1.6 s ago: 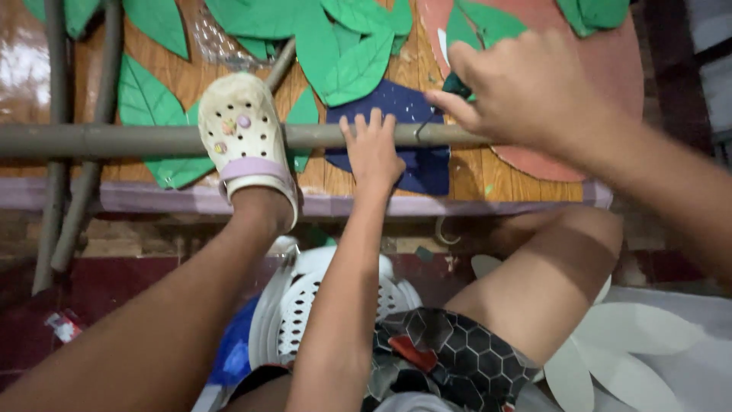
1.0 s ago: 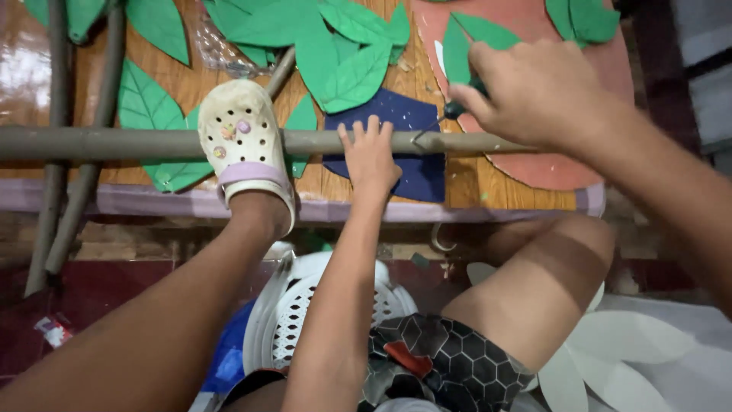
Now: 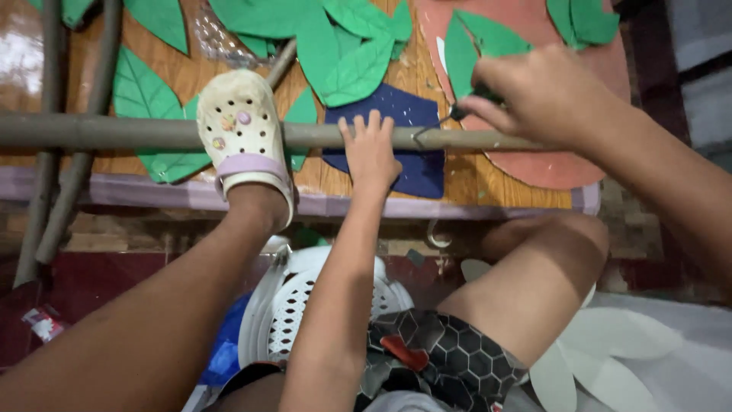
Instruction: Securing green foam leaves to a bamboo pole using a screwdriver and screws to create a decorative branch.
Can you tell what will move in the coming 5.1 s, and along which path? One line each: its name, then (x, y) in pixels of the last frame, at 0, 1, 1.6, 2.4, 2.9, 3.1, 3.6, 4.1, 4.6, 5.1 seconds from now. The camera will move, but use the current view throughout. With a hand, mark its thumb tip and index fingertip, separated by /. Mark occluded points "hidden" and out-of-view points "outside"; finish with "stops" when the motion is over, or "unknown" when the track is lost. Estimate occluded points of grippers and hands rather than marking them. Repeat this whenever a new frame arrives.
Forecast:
green-handled screwdriver: (463, 108) (472, 94) (464, 99) (468, 101) (465, 82) (477, 98) (473, 89) (465, 82) (472, 90) (465, 110)
right hand: (465, 105)/(489, 92) (459, 99)/(485, 56) (460, 105)/(498, 95) (539, 44)/(496, 79) (485, 34)/(489, 71) (545, 47)/(514, 68) (508, 47)/(472, 63) (514, 15)/(486, 54) (479, 60)/(501, 48) (472, 128)/(505, 98)

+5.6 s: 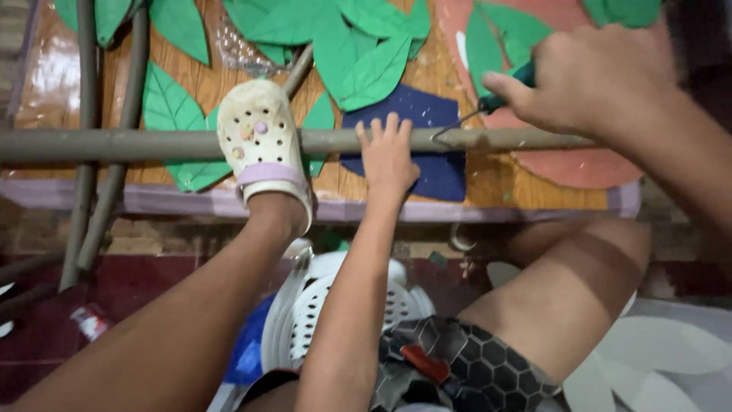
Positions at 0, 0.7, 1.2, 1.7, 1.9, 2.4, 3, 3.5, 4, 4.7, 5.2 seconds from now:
green-handled screwdriver: (492, 102) (504, 59) (484, 95) (505, 54) (497, 74) (499, 86) (495, 90) (498, 82) (492, 75) (483, 80) (505, 70)
left hand: (408, 163)/(408, 130) (405, 163)/(407, 131) (403, 163)/(405, 132) (404, 168)/(404, 132) (404, 168)/(405, 133) (404, 167)/(404, 132) (405, 162)/(405, 134) (406, 162)/(406, 131) (406, 163)/(406, 133) (420, 165)/(413, 126) (433, 140)/(431, 134)
right hand: (489, 78)/(563, 101) (468, 58)/(489, 54) (541, 6)/(501, 65) (475, 34)/(514, 52) (500, 43)/(541, 51) (510, 50)/(521, 54) (522, 87)/(496, 87) (492, 94)/(496, 78) (469, 98)/(492, 61) (471, 105)/(476, 54) (492, 83)/(510, 65)

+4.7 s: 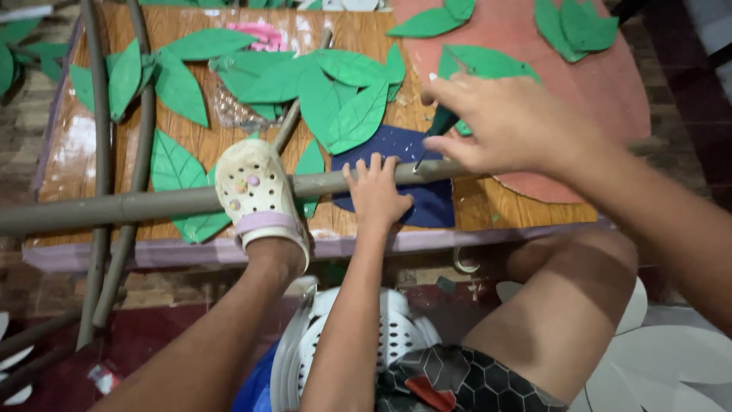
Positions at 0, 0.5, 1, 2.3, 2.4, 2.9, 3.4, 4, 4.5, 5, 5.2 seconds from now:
green-handled screwdriver: (440, 125) (458, 114) (561, 113) (579, 134) (580, 137) (578, 141) (585, 144) (582, 144) (578, 146) (658, 187) (614, 160)
long thick bamboo pole: (329, 183) (327, 183) (326, 170) (352, 190) (349, 190) (343, 192) (356, 195) (365, 198) stops
left hand: (408, 197)/(396, 164) (415, 174)/(413, 170) (403, 150)/(401, 150) (416, 196)/(396, 177) (414, 199)/(386, 179) (380, 203)/(347, 189) (372, 210)/(348, 196) (374, 209)/(353, 192) stops
right hand: (432, 147)/(431, 104) (448, 127)/(462, 110) (594, 129)/(608, 126) (604, 145)/(598, 158) (604, 146)/(601, 160) (598, 144)/(600, 157) (605, 148)/(606, 161) (604, 149)/(606, 160) (603, 149)/(608, 160) outside/(721, 169) (594, 149)/(600, 145)

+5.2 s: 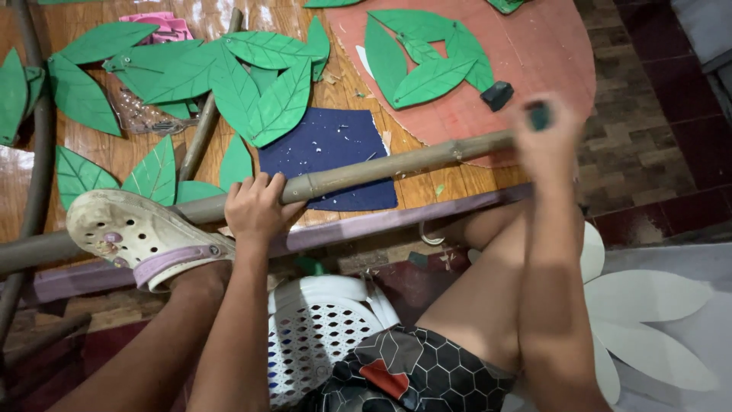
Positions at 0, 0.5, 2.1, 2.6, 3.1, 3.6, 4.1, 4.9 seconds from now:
green-handled screwdriver: (538, 117) (476, 134) hidden hidden hidden (412, 122) (398, 118) (387, 134)
long thick bamboo pole: (293, 190) (291, 189) (283, 189) (279, 190) (280, 190) (279, 191) (272, 198) (273, 196)
right hand: (518, 108)/(523, 102) (459, 145)/(468, 137) unknown

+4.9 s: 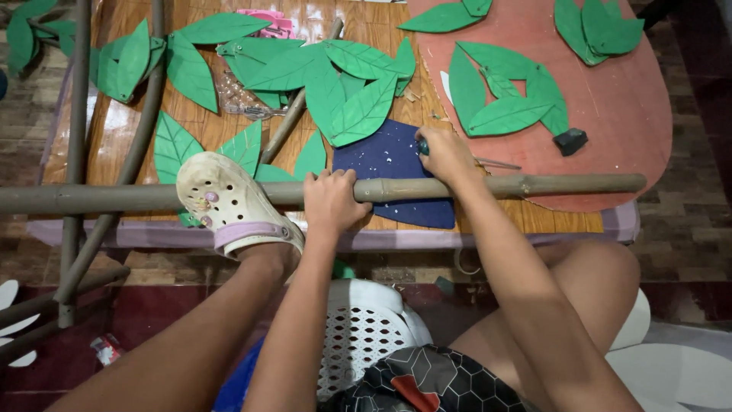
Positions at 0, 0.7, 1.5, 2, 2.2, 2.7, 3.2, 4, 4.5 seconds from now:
green-handled screwdriver: (457, 156) (490, 124) (486, 152) (483, 154) (494, 149) (564, 149) (566, 125) (524, 188) (518, 193)
long thick bamboo pole: (341, 191) (339, 190) (340, 191) (340, 191) (342, 190) (331, 192) (323, 185) (331, 188) (324, 193)
small metal screw: hidden (530, 59) (519, 104) (512, 106) (537, 94) (625, 88) hidden hidden hidden
left hand: (366, 204)/(351, 188) (365, 202)/(349, 190) (363, 203)/(346, 192) (362, 202)/(348, 190) (366, 202)/(348, 189) (361, 205)/(329, 188) (351, 202)/(299, 199) (334, 203)/(298, 184) (281, 204)/(283, 174)
right hand: (422, 154)/(420, 140) (523, 68)/(524, 61) (526, 112)/(527, 109) (519, 120)/(530, 115) (545, 113)/(547, 102) (629, 99)/(634, 93) (531, 117)/(534, 116) (507, 163)/(516, 160) (504, 166)/(508, 173)

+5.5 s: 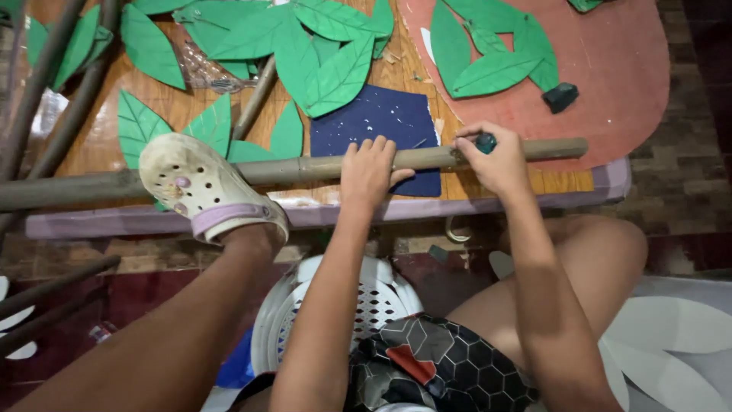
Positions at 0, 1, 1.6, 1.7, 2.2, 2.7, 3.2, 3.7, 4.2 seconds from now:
green-handled screwdriver: (485, 143) (476, 143) (473, 143) (473, 144) (470, 140) (470, 139) (466, 138) (523, 103) (514, 104)
left hand: (415, 174)/(389, 154) (412, 174)/(389, 153) (412, 175)/(388, 153) (413, 175)/(389, 154) (448, 163)/(442, 152) (442, 154)/(443, 153) stops
right hand: (458, 140)/(457, 131) (448, 150)/(449, 143) (447, 152)/(449, 145) (447, 153)/(448, 146) (444, 154)/(447, 146) (444, 155)/(446, 148) (442, 155)/(446, 148) (496, 104)/(494, 109) (560, 27)/(532, 80)

